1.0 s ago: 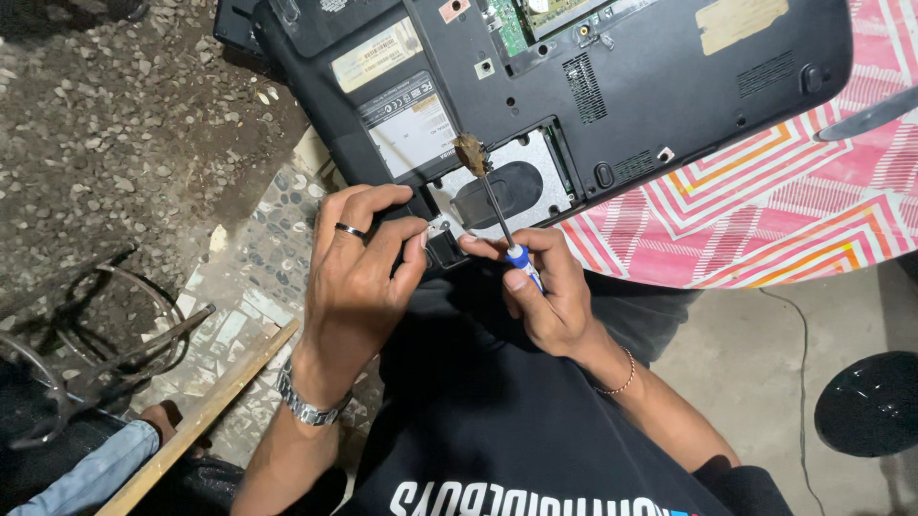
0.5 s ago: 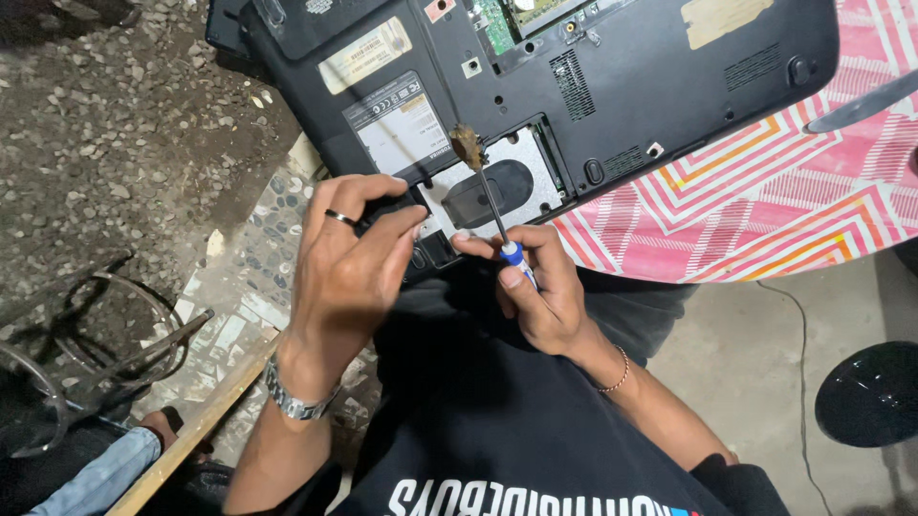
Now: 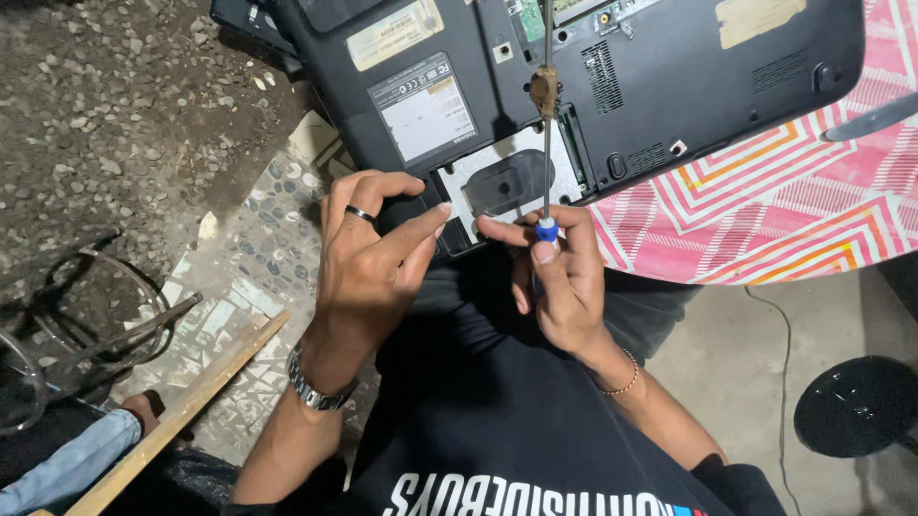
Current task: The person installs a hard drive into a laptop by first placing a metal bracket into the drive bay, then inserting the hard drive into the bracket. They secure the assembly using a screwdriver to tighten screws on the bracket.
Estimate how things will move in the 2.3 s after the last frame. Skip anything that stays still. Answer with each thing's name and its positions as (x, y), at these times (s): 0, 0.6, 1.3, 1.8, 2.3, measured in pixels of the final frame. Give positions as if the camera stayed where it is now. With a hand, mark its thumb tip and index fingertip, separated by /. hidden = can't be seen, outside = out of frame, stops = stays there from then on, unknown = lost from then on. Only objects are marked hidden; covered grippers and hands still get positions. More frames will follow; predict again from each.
long screwdriver with blue and white handle: (546, 155) (547, 157) (543, 153) (559, 103) (569, 52)
left hand: (438, 216)/(445, 214) (439, 217)/(438, 207) (442, 211)/(434, 220) (395, 66)/(399, 72) outside

